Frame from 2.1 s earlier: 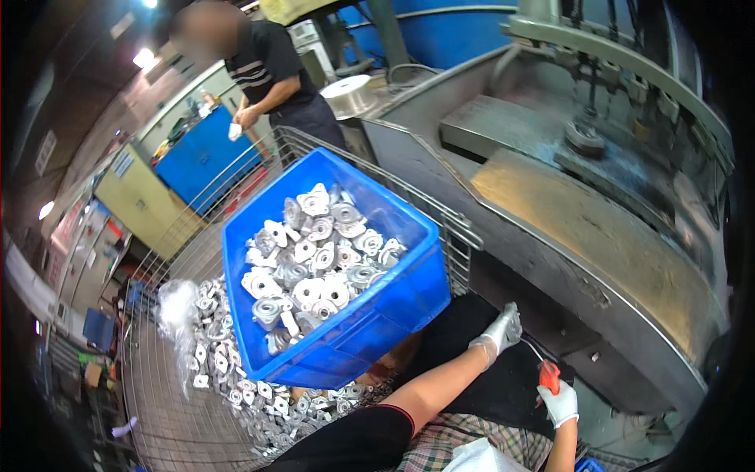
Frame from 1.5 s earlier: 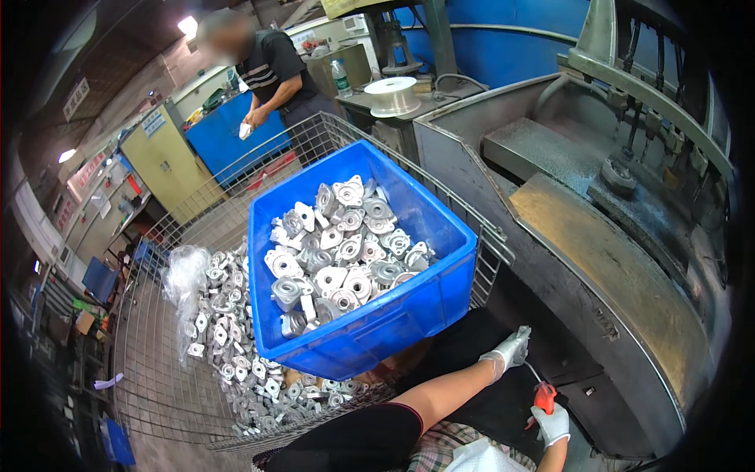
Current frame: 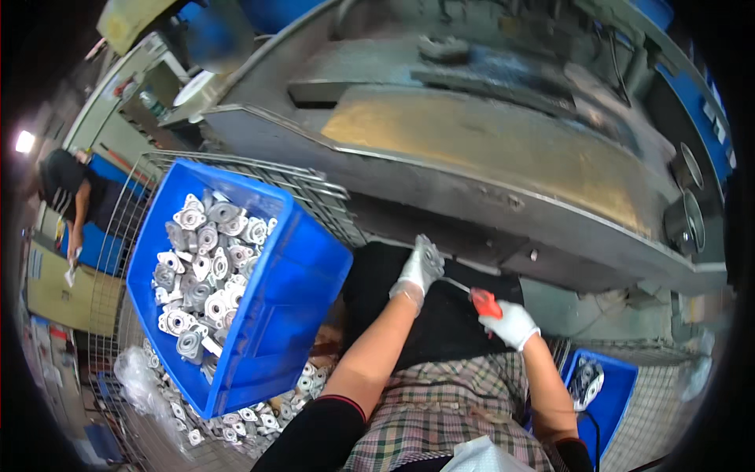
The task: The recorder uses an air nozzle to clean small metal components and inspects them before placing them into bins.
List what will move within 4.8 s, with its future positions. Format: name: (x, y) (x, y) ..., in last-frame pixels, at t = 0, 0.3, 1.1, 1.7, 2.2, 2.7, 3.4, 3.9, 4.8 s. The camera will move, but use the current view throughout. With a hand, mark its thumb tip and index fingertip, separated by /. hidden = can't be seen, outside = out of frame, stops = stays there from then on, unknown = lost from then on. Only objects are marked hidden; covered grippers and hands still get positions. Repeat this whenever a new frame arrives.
red air blow gun: (485, 303) (475, 293) (477, 289) (474, 271) (479, 289) (469, 294) (475, 289) (454, 266) (463, 262)
diamond-shaped metal flange casting: (431, 258) (419, 254) (424, 254) (417, 244) (419, 256) stops
left hand: (417, 261)/(427, 248) (405, 234)/(421, 239) (406, 234)/(423, 238) (428, 248)/(437, 235) (413, 233)/(417, 250) (404, 234)/(421, 237) (404, 235)/(423, 238) (423, 264)/(422, 242) (405, 236)/(428, 235)
right hand: (479, 319)/(487, 315) (474, 311)/(483, 306) (474, 308)/(483, 306) (475, 290)/(475, 283) (479, 306)/(485, 303) (471, 311)/(481, 303) (476, 308)/(486, 300) (458, 285)/(467, 278) (463, 281)/(471, 276)

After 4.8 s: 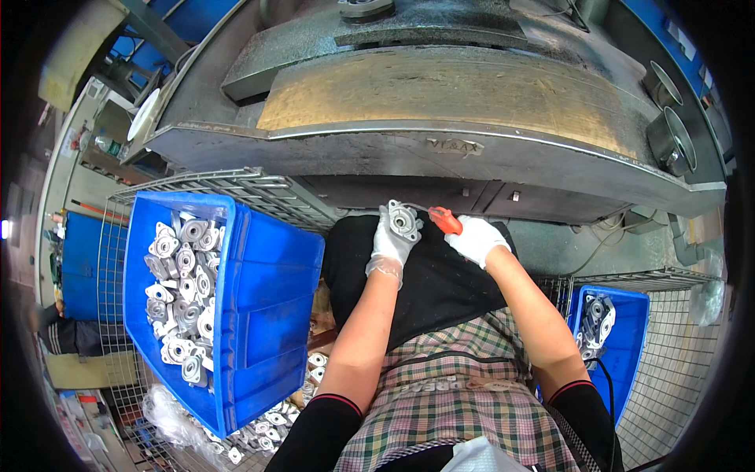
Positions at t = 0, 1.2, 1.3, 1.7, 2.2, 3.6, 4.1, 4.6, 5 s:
red air blow gun: (445, 221) (446, 229) (447, 238) (451, 241) (456, 245) (689, 266) stops
diamond-shaped metal flange casting: (402, 221) (405, 218) (399, 218) (397, 220) (395, 219) (375, 79) (374, 79) (373, 80) (384, 79)
left hand: (384, 205)/(406, 200) (423, 224)/(409, 214) (374, 204)/(395, 200) (374, 207)/(396, 203) (370, 205)/(392, 199) (389, 89)/(371, 64) (387, 91)/(370, 63) (388, 91)/(369, 63) (403, 87)/(377, 67)
right hand: (448, 239)/(457, 234) (451, 248)/(461, 239) (452, 255)/(462, 245) unknown

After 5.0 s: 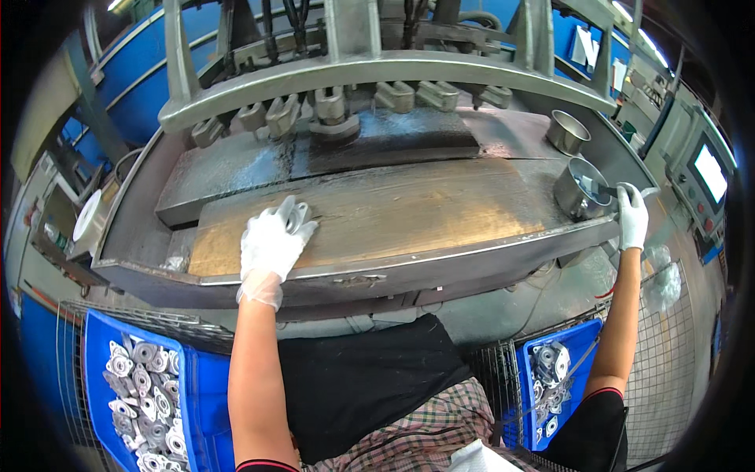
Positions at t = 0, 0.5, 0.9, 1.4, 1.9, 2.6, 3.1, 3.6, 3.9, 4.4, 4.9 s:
diamond-shaped metal flange casting: (296, 217) (296, 217) (297, 218) (299, 216) (299, 216) (303, 216) (300, 217) (302, 217) (305, 215) (286, 208) (311, 198)
small dark-handled brush: (603, 189) (514, 121) (462, 90) (459, 75) (427, 75) (407, 106) (348, 122) (295, 141) (394, 138) (576, 164) (590, 195)
left hand: (313, 224)/(289, 203) (310, 225)/(288, 203) (309, 225)/(289, 204) (313, 224)/(292, 204) (316, 225)/(292, 205) (318, 225)/(294, 202) (315, 226)/(292, 204) (314, 225)/(294, 205) (319, 226)/(298, 204) (303, 220)/(283, 188) (324, 210)/(313, 182)
right hand: (620, 190)/(619, 186) (547, 124)/(542, 120) (475, 81)/(469, 82) (480, 74)/(475, 73) (453, 73)/(450, 71) (413, 104)/(413, 108) (364, 119)/(366, 119) (304, 141)/(311, 143) (303, 131)/(309, 139) (592, 186)/(594, 172) (628, 220)/(630, 209)

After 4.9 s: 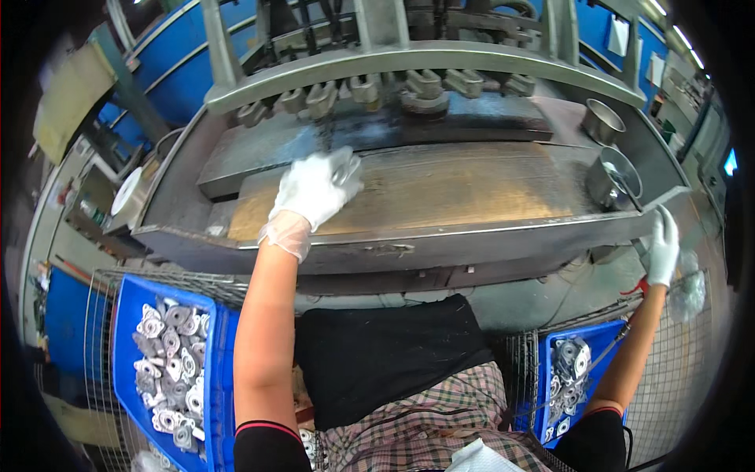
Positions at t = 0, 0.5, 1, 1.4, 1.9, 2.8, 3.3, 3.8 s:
red air blow gun: (643, 284) (645, 284) (661, 271) (485, 297) (411, 329) (401, 324) (401, 325) (390, 312)
diamond-shaped metal flange casting: (346, 171) (357, 171) (370, 206) (367, 310) (369, 310) (359, 312) (362, 312) (373, 308)
left hand: (357, 182)/(348, 156) (369, 200)/(360, 175) (379, 218)/(371, 188) (347, 302)/(366, 295) (348, 303)/(361, 292) (346, 309)/(358, 295) (350, 308)/(352, 296) (361, 303)/(360, 292)
right hand: (658, 217)/(660, 207) (658, 276)/(655, 272) (658, 282)/(660, 273) (496, 308)/(493, 297) (415, 340)/(425, 328) (406, 337)/(418, 324) (406, 338)/(418, 326) (396, 322)/(408, 312)

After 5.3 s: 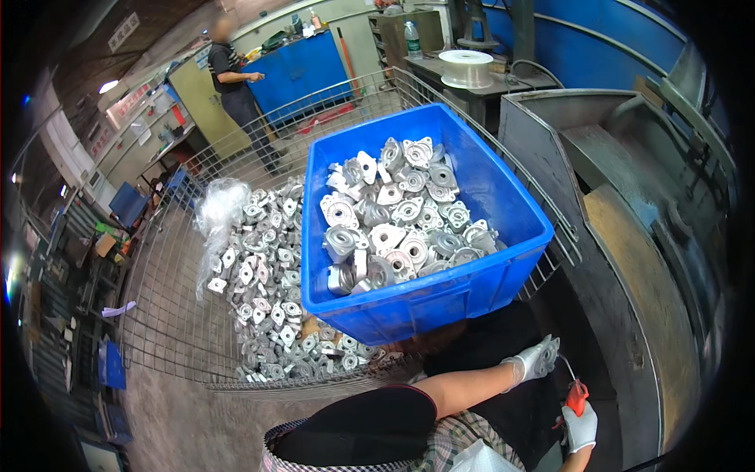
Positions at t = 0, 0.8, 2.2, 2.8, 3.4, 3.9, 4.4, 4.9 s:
red air blow gun: (577, 396) (569, 381) (570, 379) (569, 377) (569, 377) (557, 398) (555, 401) (559, 404)
left hand: (542, 368)/(549, 355) (533, 371)/(546, 355) (536, 338)/(549, 347) (536, 341)/(550, 348) (532, 371)/(542, 353) (536, 338)/(550, 344) stops
right hand: (567, 411)/(571, 405) (560, 397)/(568, 395) (563, 394)/(568, 394) (561, 393)/(566, 394) (562, 392)/(567, 392) (551, 414)/(557, 414) (550, 416)/(555, 418) (554, 420)/(558, 421)

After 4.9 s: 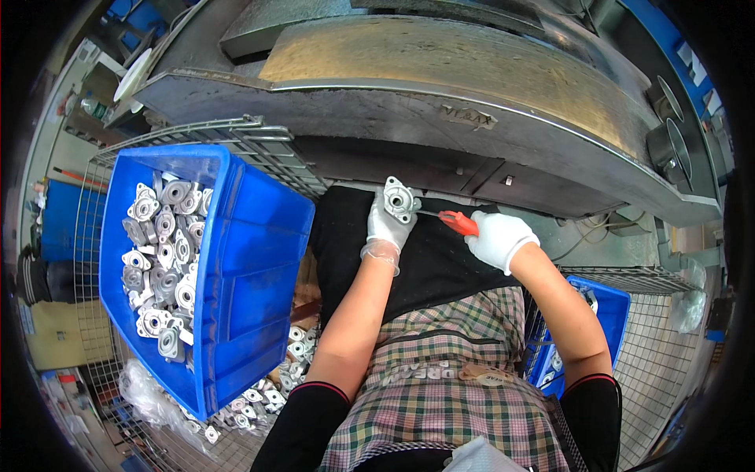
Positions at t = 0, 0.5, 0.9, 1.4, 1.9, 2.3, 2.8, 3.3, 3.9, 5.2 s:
red air blow gun: (459, 223) (456, 230) (587, 226) (678, 271) (679, 270) (679, 270) (679, 270) (679, 270) (679, 270) hidden
diamond-shaped metal flange casting: (398, 201) (398, 201) (407, 201) (466, 219) (517, 267) (594, 302) hidden hidden hidden hidden
left hand: (376, 189)/(399, 180) (380, 189)/(401, 184) (385, 186)/(413, 185) (442, 188)/(484, 203) (517, 242)/(522, 252) (493, 225)/(485, 223) (409, 205)/(407, 210) (416, 202)/(411, 208) (398, 196)/(392, 197) (176, 239)/(165, 222)
right hand: (473, 237)/(480, 230) (470, 243)/(477, 237) (573, 247)/(574, 233) (674, 279)/(681, 284) (537, 275)/(538, 252) (588, 300)/(587, 298) (564, 288)/(567, 288) (552, 297)/(552, 296) (562, 320)/(567, 300) (542, 82)/(531, 79)

